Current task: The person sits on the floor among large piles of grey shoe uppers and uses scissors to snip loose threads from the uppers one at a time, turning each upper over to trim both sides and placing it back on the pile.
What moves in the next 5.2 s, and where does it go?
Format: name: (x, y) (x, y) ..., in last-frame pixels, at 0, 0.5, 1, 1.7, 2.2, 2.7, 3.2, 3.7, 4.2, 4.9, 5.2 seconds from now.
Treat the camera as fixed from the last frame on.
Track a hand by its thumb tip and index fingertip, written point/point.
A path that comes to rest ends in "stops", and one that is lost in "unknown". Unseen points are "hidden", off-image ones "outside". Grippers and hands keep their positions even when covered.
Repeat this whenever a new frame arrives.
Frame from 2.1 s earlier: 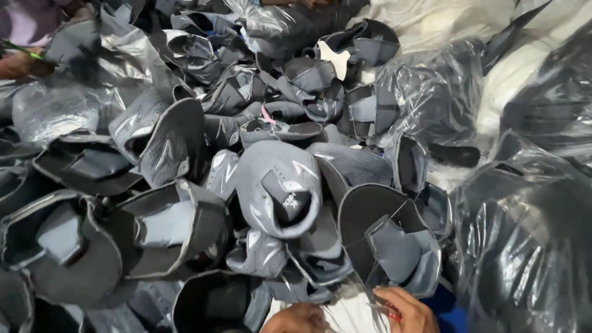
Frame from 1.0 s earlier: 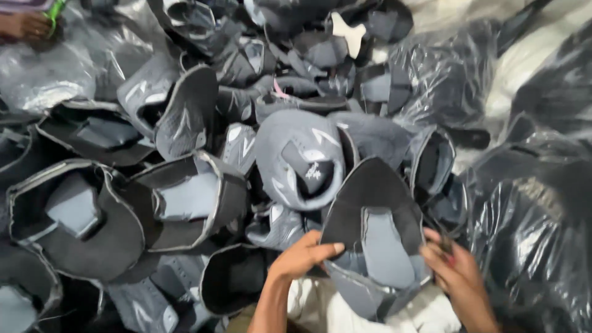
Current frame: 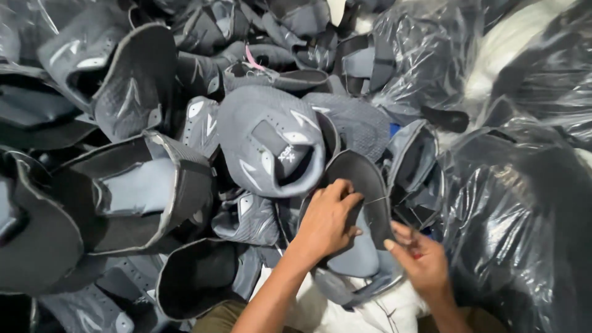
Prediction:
grey shoe upper: (356, 229) (360, 231) (357, 231) (361, 229) (364, 228) (370, 223) (369, 220) (370, 221) (370, 219) (375, 218) (375, 215)
red-handled thread snips: (413, 244) (424, 230) (393, 240) (386, 226) (397, 236) (389, 231) (385, 226) (384, 224) (385, 224) (424, 242) (426, 243)
left hand: (360, 236)/(361, 198) (358, 241)/(369, 205) (358, 242)/(368, 206) (359, 243)/(371, 209) (346, 224)/(348, 201) (352, 227)/(343, 211) (352, 227)/(349, 205) (352, 227)/(346, 204) (348, 231)/(342, 206) (350, 232)/(344, 211) (356, 247)/(351, 214)
right hand: (389, 246)/(391, 224) (400, 242)/(397, 224) (381, 244)/(390, 227) (378, 226)/(389, 217) (385, 239)/(402, 219) (377, 234)/(389, 222) (377, 227)/(386, 218) (375, 222)/(384, 216) (374, 227)/(382, 218) (409, 242)/(415, 228) (414, 249)/(415, 247)

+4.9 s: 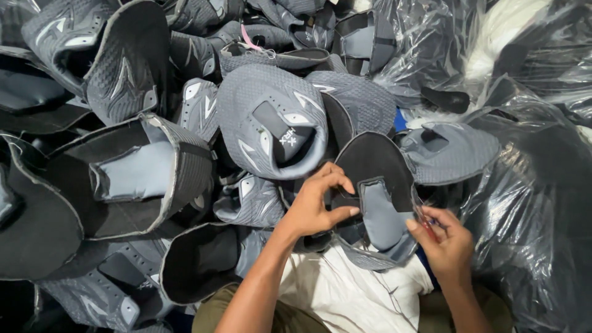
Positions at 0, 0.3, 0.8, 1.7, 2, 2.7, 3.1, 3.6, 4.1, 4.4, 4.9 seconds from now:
grey shoe upper: (377, 202) (377, 200) (380, 200) (374, 204) (379, 203) (381, 206) (379, 209) (375, 208) (381, 194) (384, 197) (391, 192)
red-handled thread snips: (426, 225) (427, 226) (426, 232) (411, 238) (421, 226) (428, 239) (429, 242) (403, 271) (421, 261) (439, 266) (445, 249)
left hand: (354, 214)/(348, 193) (360, 229)/(355, 197) (360, 205)/(354, 202) (354, 203)/(348, 206) (355, 211)/(349, 214) (353, 216)/(347, 185) (343, 208)/(344, 206) (346, 206)/(347, 204) (336, 192)/(335, 185) (318, 178)/(326, 171) (302, 170)/(296, 174)
right hand: (411, 225)/(417, 211) (416, 232)/(416, 230) (413, 238)/(413, 234) (389, 230)/(396, 221) (397, 221)/(403, 214) (401, 232)/(407, 223) (401, 236)/(405, 228) (383, 262)/(385, 254) (429, 243)/(421, 262) (438, 246)/(441, 256) (451, 224)/(436, 232)

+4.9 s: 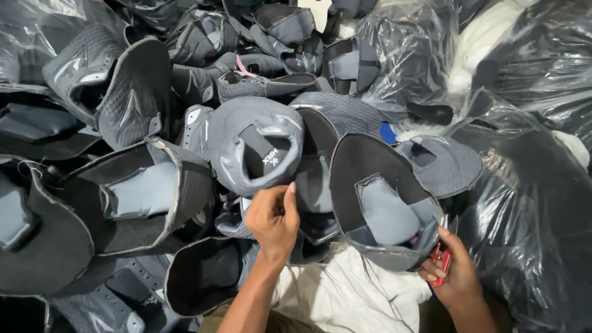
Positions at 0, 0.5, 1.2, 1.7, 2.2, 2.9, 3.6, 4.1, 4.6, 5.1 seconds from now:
grey shoe upper: (385, 202) (386, 192) (385, 192) (383, 190) (381, 187) (383, 184) (377, 186) (365, 186) (363, 185) (359, 187)
red-handled thread snips: (441, 254) (447, 239) (453, 231) (437, 229) (421, 233) (393, 240) (421, 243) (407, 231) (405, 231) (393, 243)
left hand: (293, 186)/(288, 190) (393, 262)/(366, 244) (368, 238)/(369, 248) (360, 230)/(360, 241) (353, 225)/(354, 237) (364, 234)/(366, 245) (333, 212)/(337, 219) (377, 243)/(356, 226) (367, 237)/(363, 235) (368, 236)/(358, 235)
right hand: (446, 230)/(431, 238) (451, 213)/(423, 230) (448, 212)/(427, 224) (432, 209)/(435, 228) (454, 257)/(449, 243) (393, 248)/(404, 234) (406, 244)/(406, 226) (385, 232)/(389, 217) (381, 237)/(385, 223) (373, 239)/(375, 228)

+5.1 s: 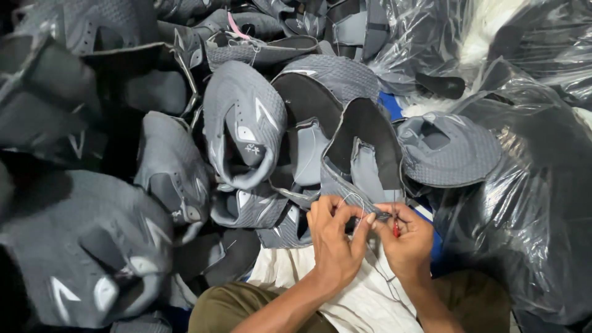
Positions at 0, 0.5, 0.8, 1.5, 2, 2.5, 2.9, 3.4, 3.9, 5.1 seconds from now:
red-handled thread snips: (396, 224) (396, 226) (397, 221) (408, 227) (414, 209) (406, 224) (396, 230) (418, 228) (410, 225) (403, 216)
left hand: (371, 218)/(361, 216) (369, 217)/(356, 209) (361, 217)/(354, 218) (313, 182)/(307, 184) (369, 229)/(345, 214) (376, 228)/(361, 215) (365, 223)/(361, 221) (364, 217)/(354, 210) (359, 213)/(350, 203) (361, 224)/(366, 211)
right hand: (374, 219)/(378, 208) (373, 221)/(376, 207) (371, 218)/(377, 205) (382, 229)/(389, 216) (386, 213)/(392, 199) (380, 223)/(386, 211) (374, 230)/(379, 220) (393, 225)/(400, 208) (396, 225)/(413, 206) (389, 220)/(406, 198)

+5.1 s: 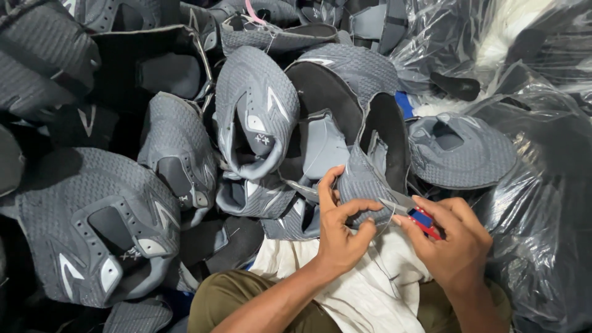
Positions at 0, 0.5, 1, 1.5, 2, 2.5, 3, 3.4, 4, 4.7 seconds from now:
grey shoe upper: (374, 166) (374, 164) (377, 164) (379, 162) (382, 162) (385, 166) stops
red-handled thread snips: (414, 216) (413, 217) (412, 213) (422, 216) (434, 212) (421, 197) (434, 212) (422, 214) (440, 219) (448, 214)
left hand: (370, 221)/(377, 207) (385, 221)/(382, 212) (388, 224)/(385, 215) (380, 215)/(378, 217) (377, 215)/(376, 218) (368, 205)/(369, 211) (365, 203)/(368, 209) (370, 206)/(372, 211) (367, 204)/(368, 208) (366, 205)/(369, 208)
right hand: (399, 218)/(419, 197) (396, 217)/(413, 195) (393, 217)/(409, 194) (402, 218)/(426, 196) (421, 217)/(443, 206) (401, 196)/(408, 186) (413, 200)/(419, 196) (414, 206)/(421, 193) (425, 201)/(427, 193) (428, 202)/(429, 198)

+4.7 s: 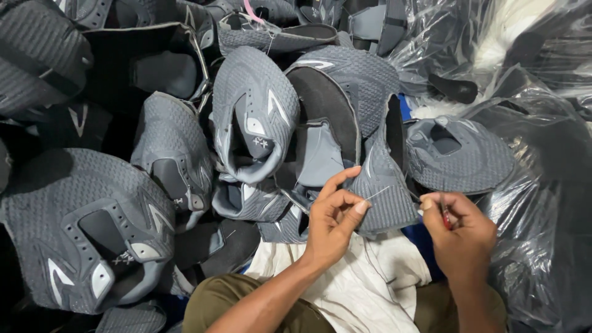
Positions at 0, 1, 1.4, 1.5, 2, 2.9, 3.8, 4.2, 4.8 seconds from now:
grey shoe upper: (386, 168) (384, 173) (383, 174) (383, 169) (382, 168) (382, 173) (381, 173) (382, 183) (430, 201)
red-handled thread snips: (445, 216) (438, 216) (455, 225) (460, 228) (436, 215) (435, 220) (422, 211) (412, 217) (513, 253)
left hand: (363, 206)/(366, 209) (367, 209)/(369, 213) (364, 206)/(366, 209) (358, 201)/(361, 205) (360, 201)/(363, 204) (353, 194)/(357, 197) (352, 196)/(357, 199) (353, 199)/(357, 202) (361, 213)/(361, 229)
right hand: (426, 204)/(427, 200) (425, 208)/(425, 207) (432, 224)/(428, 223) (439, 224)/(435, 220) (410, 203)/(415, 197) (424, 224)/(431, 204) (414, 213)/(421, 194) (389, 218)/(403, 192) (480, 250)/(486, 241)

